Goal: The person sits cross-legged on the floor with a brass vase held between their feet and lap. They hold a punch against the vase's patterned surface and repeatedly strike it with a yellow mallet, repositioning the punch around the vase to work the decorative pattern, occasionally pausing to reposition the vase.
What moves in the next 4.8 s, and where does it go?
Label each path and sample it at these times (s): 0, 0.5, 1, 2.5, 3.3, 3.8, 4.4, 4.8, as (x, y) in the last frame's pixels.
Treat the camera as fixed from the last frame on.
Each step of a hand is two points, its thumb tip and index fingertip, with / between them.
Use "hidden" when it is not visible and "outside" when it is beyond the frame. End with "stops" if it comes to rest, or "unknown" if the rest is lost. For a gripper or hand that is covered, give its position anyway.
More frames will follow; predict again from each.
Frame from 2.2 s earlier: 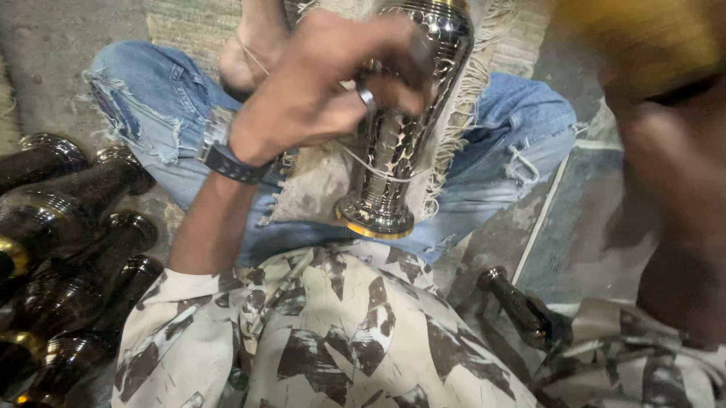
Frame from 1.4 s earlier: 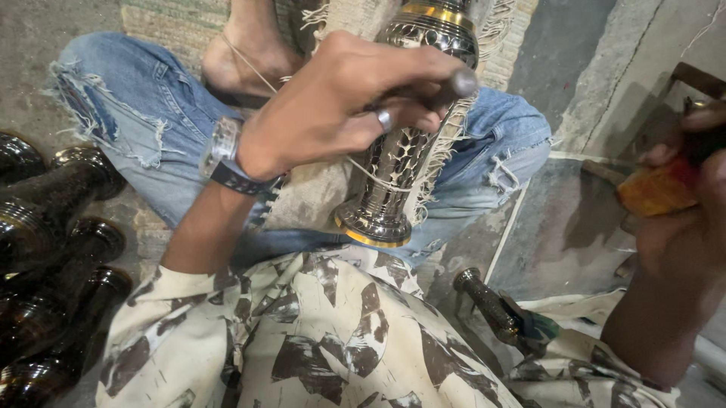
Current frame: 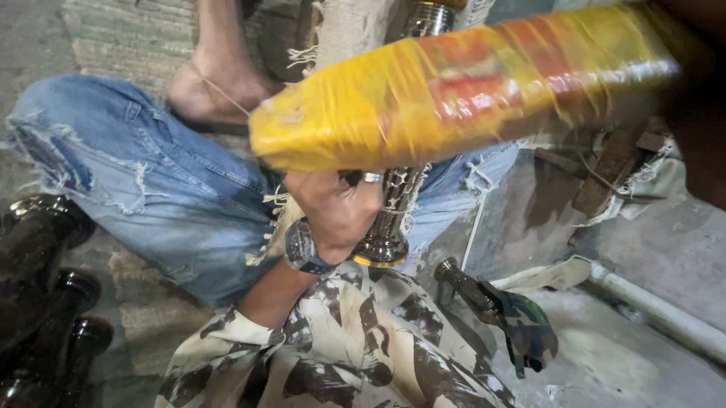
left hand: (371, 149)/(367, 129) (384, 148)/(367, 143) (384, 154)/(374, 145) (383, 159)/(373, 149) (387, 171)/(366, 153) (379, 154)/(367, 146) (391, 187)/(356, 137) (375, 171)/(367, 148)

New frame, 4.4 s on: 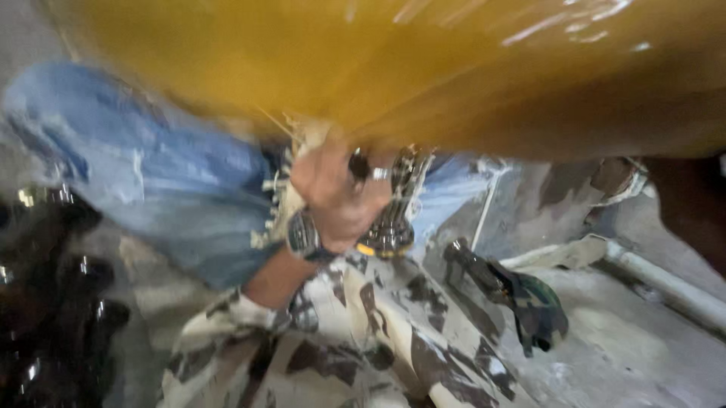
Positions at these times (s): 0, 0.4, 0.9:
dark metal punch: (358, 165) (357, 161) (355, 149)
left hand: (397, 170)/(360, 117) (380, 153)/(371, 129) (380, 124)/(365, 112)

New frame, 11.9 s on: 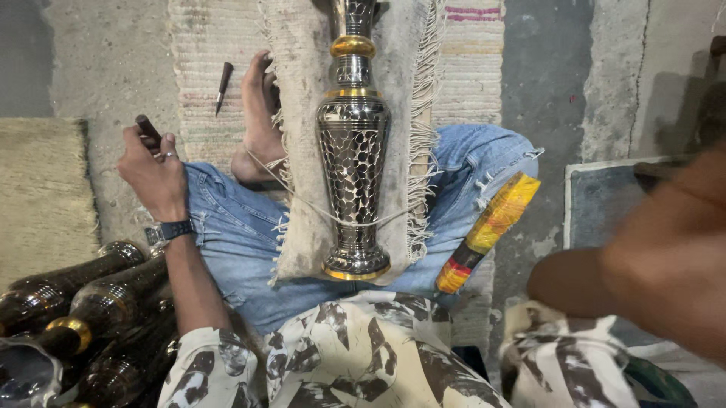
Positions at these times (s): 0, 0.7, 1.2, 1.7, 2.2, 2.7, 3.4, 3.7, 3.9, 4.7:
dark metal punch: (149, 133) (381, 222) (347, 202) (360, 202) (362, 204) (354, 203) (337, 170) (319, 179) (328, 190) (334, 197)
yellow tape-wrapped mallet: (485, 235) (485, 235) (485, 235) (485, 235) (485, 235) (485, 235) (485, 235) (495, 229) (529, 186) (364, 124)
left hand: (171, 114)/(143, 106) (357, 212)/(363, 191) (336, 200)/(337, 179) (344, 209)/(350, 179) (352, 200)/(354, 178) (349, 197)/(350, 179) (364, 190)/(351, 154) (354, 189)/(337, 170) (354, 188)/(335, 169) (344, 197)/(341, 177)

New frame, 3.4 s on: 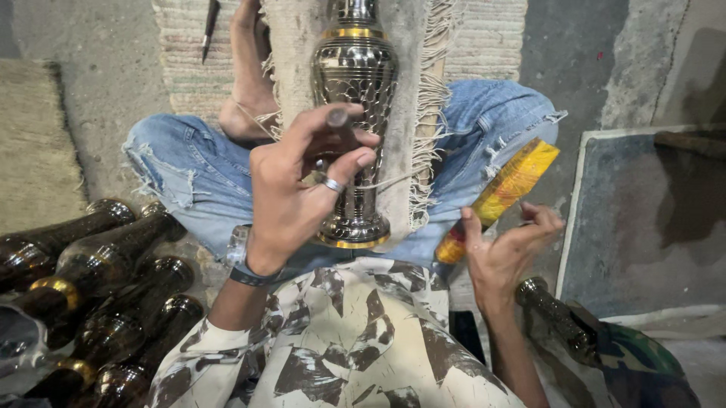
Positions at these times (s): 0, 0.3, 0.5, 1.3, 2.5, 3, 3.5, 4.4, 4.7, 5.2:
dark metal punch: (335, 129) (315, 138) (325, 151) (331, 159) (328, 190) (325, 178) (324, 184) (323, 183) (324, 180) (326, 178)
yellow tape-wrapped mallet: (496, 202) (501, 198) (548, 153) (367, 67) (385, 93) (412, 87) (428, 84) (416, 95) (407, 85) (413, 105)
left hand: (364, 152)/(351, 111) (354, 150)/(335, 129) (353, 150)/(333, 127) (343, 159)/(339, 137) (347, 171)/(341, 162) (343, 166)/(335, 148) (339, 178)/(333, 154) (339, 173)/(330, 153) (342, 164)/(334, 154) (338, 174)/(333, 151)
right hand: (466, 212)/(525, 206) (469, 215)/(495, 199) (505, 203)/(532, 156) (521, 99)/(436, 1) (513, 109)/(450, 21) (542, 106)/(485, 29) (533, 125)/(509, 47) (529, 121)/(490, 38) (538, 128)/(486, 64) (534, 123)/(486, 50)

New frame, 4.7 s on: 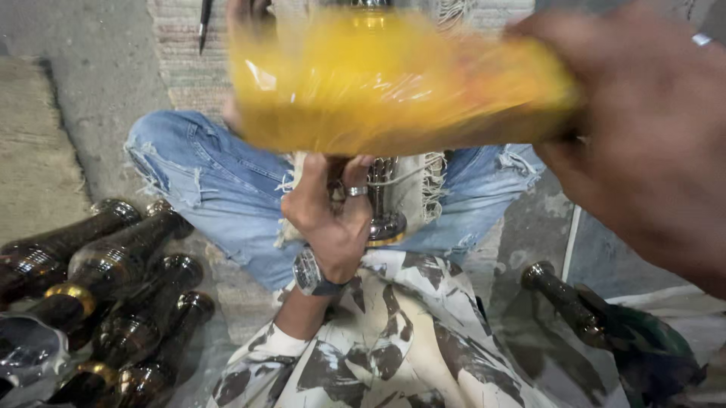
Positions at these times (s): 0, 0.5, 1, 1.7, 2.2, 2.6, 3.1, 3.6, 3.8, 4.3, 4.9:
dark metal punch: (336, 176) (338, 173) (336, 177) (305, 144) (334, 152) (344, 153) (344, 166) (342, 163) (343, 157) (340, 160) (343, 142)
yellow tape-wrapped mallet: (454, 88) (456, 107) (435, 106) (653, 58) (506, 119) (489, 100) (489, 116) (484, 112) (483, 106) (478, 109) (486, 81)
left hand: (354, 158)/(345, 148) (349, 168)/(344, 145) (354, 174)/(344, 142) (348, 148)/(327, 130) (365, 146)/(352, 144) (358, 147)/(350, 128) (358, 144)/(353, 133) (350, 148)/(349, 132) (360, 143)/(351, 135) (358, 144)/(348, 135) (360, 137)/(355, 130)
right hand: (562, 118)/(512, 53) (558, 112)/(512, 37) (532, 115)/(496, 30) (550, 163)/(575, 70) (587, 219)/(624, 81) (621, 164)/(617, 78) (606, 123)/(562, 55) (606, 125)/(585, 58) (599, 139)/(581, 64) (588, 125)/(561, 61) (580, 136)/(573, 73)

